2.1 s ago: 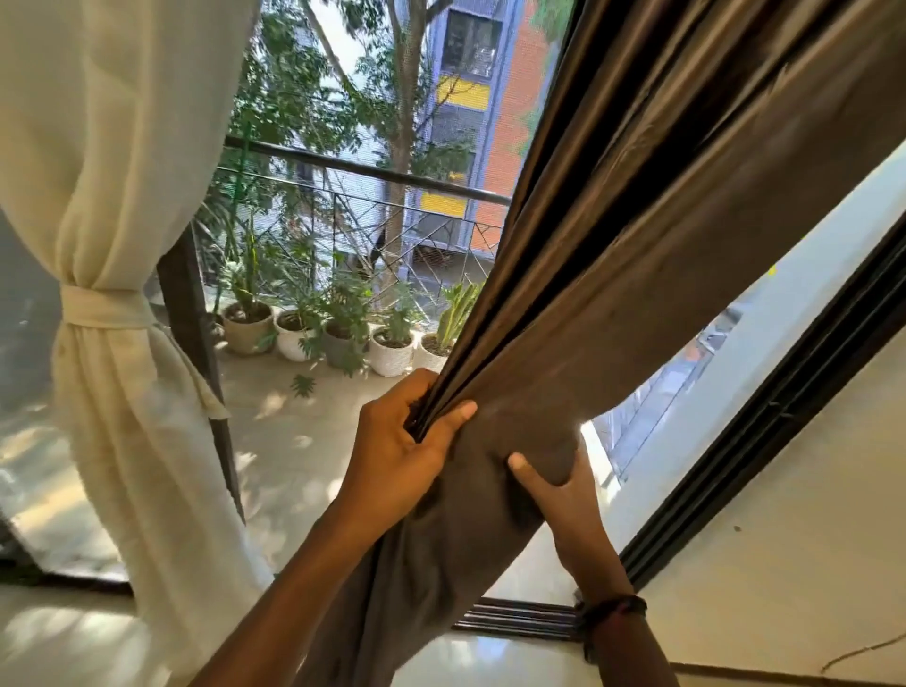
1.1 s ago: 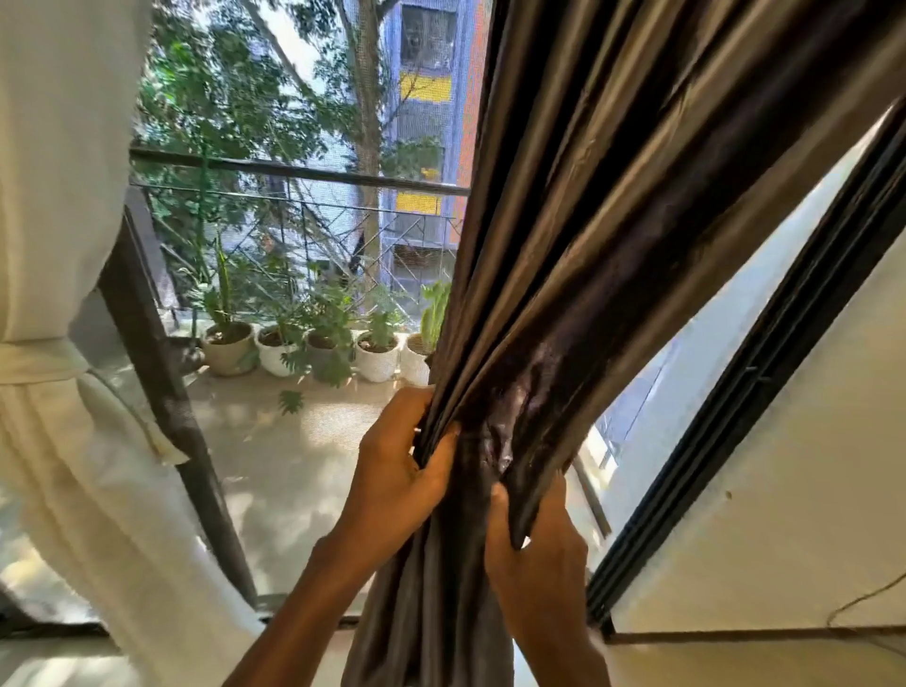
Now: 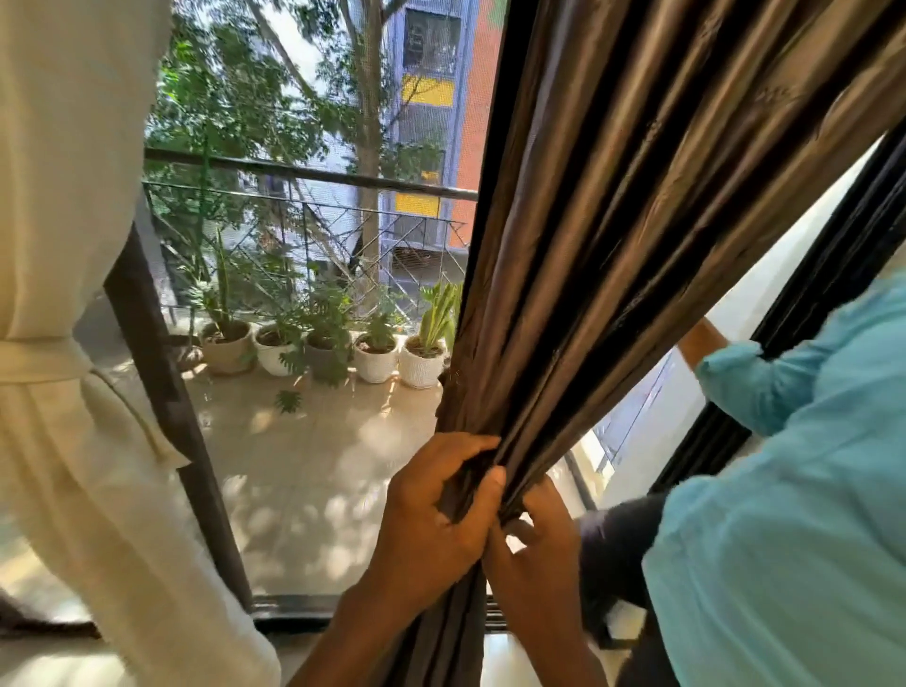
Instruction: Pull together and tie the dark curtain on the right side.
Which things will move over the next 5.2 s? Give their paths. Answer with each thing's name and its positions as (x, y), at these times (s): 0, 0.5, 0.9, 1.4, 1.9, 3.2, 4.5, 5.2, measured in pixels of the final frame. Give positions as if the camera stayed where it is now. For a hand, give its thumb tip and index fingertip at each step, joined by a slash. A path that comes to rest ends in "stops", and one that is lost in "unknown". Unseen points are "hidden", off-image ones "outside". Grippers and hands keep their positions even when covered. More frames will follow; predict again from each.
dark brown curtain: (538, 375) (503, 392) (492, 404) (496, 395) (518, 422) (557, 385) (614, 401) (656, 391)
left hand: (495, 463)/(499, 436) (466, 462)/(472, 447) (448, 463)/(452, 441) (474, 480)/(468, 451) (473, 481)/(475, 449) (545, 447)/(538, 411) (572, 480)/(557, 463) (549, 430)/(574, 479)
right hand: (476, 492)/(482, 473) (465, 500)/(476, 491) (462, 496)/(470, 485) (465, 504)/(465, 513) (476, 523)/(485, 504) (485, 570)/(500, 507) (552, 475)/(545, 506) (628, 499)/(599, 509)

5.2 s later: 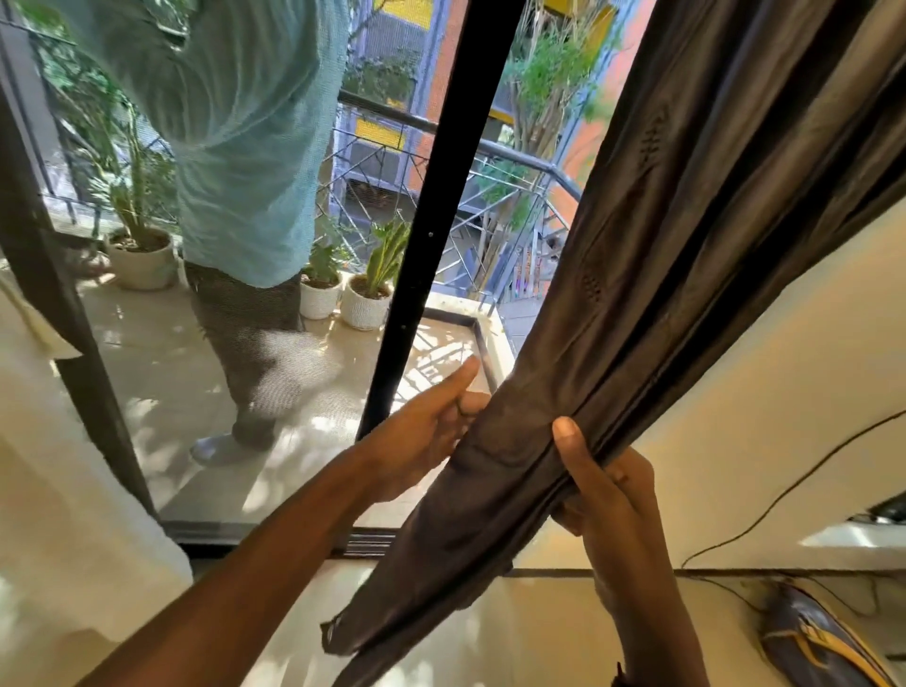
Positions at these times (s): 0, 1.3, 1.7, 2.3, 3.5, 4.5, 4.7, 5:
dark brown curtain: (602, 333) (597, 322) (588, 323) (607, 304) (618, 308) (636, 308) (634, 313) (633, 318)
dark fabric tieback: hidden (466, 438) (499, 436) (581, 479) (581, 423) (574, 416) (567, 421) (571, 415)
left hand: (489, 366)/(506, 419) (498, 408)/(403, 289) (486, 428)/(524, 378) (580, 436)/(602, 436) (543, 415)/(540, 399) (535, 422)/(567, 401) (569, 462)/(546, 441) (576, 440)/(561, 435)
right hand: (558, 436)/(528, 444) (550, 428)/(559, 414) (543, 423)/(538, 427) (546, 448)/(560, 423) (580, 431)/(589, 408) (565, 422)/(579, 451) (572, 431)/(570, 442) (586, 424)/(566, 422)

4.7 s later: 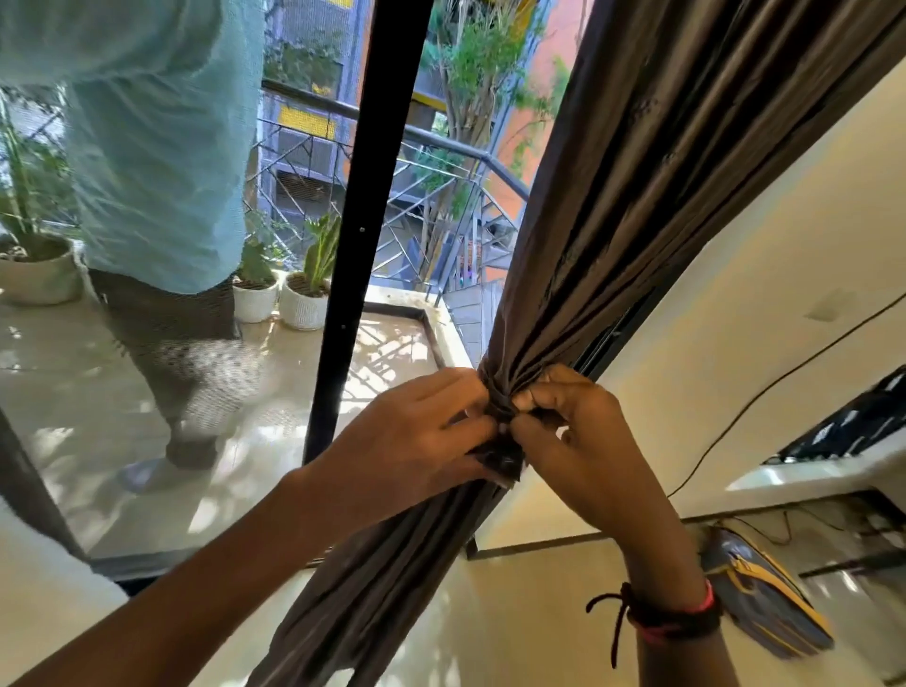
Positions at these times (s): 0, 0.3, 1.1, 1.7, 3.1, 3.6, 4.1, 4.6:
dark brown curtain: (559, 297) (559, 302) (570, 292) (604, 232) hidden hidden hidden hidden
white curtain: (35, 581) (35, 581) (35, 581) hidden hidden hidden hidden outside
dark fabric tieback: (500, 409) (504, 403) (522, 385) (536, 377) hidden hidden hidden hidden
left hand: (506, 448)/(484, 430) (511, 426)/(498, 423) (492, 398)/(480, 409) (579, 332)/(542, 259) unknown
right hand: (508, 417)/(504, 429) (521, 409)/(502, 409) (583, 360)/(579, 352) (591, 305)/(629, 293) unknown

